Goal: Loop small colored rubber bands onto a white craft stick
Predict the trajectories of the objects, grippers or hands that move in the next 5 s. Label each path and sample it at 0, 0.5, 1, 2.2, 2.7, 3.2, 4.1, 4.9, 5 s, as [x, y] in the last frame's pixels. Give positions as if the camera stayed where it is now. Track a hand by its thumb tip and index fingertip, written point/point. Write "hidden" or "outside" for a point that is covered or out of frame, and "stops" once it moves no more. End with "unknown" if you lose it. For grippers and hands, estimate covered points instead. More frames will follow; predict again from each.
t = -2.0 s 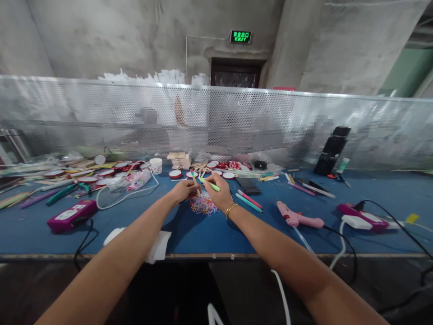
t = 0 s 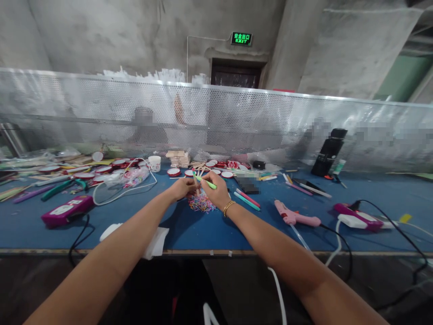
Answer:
light green marker: [208, 183] [209, 182] [214, 178] [239, 202] stops
white marker with green end: [231, 195] [231, 195] [231, 195] [231, 195] [228, 188] [239, 174] [210, 182] stops
right hand: [204, 180]/[203, 182] [205, 180]/[204, 182] [207, 176]/[203, 174] [233, 195]/[238, 193] [234, 195]/[237, 194] [237, 176]/[236, 175] [203, 176]/[204, 178] [200, 178]/[201, 181] [200, 178]/[201, 181]

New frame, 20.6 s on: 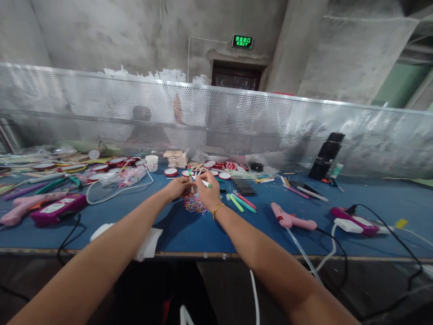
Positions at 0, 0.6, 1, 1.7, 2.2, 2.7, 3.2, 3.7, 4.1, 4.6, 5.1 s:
right hand: [198, 177]/[199, 180] [196, 178]/[197, 181] [196, 178]/[197, 181] [198, 177]/[199, 180] [197, 177]/[198, 181] [197, 177]/[198, 180] [200, 175]/[197, 177] [200, 175]/[195, 175] [204, 176]/[202, 172] [202, 177]/[200, 176] [202, 177]/[200, 177]

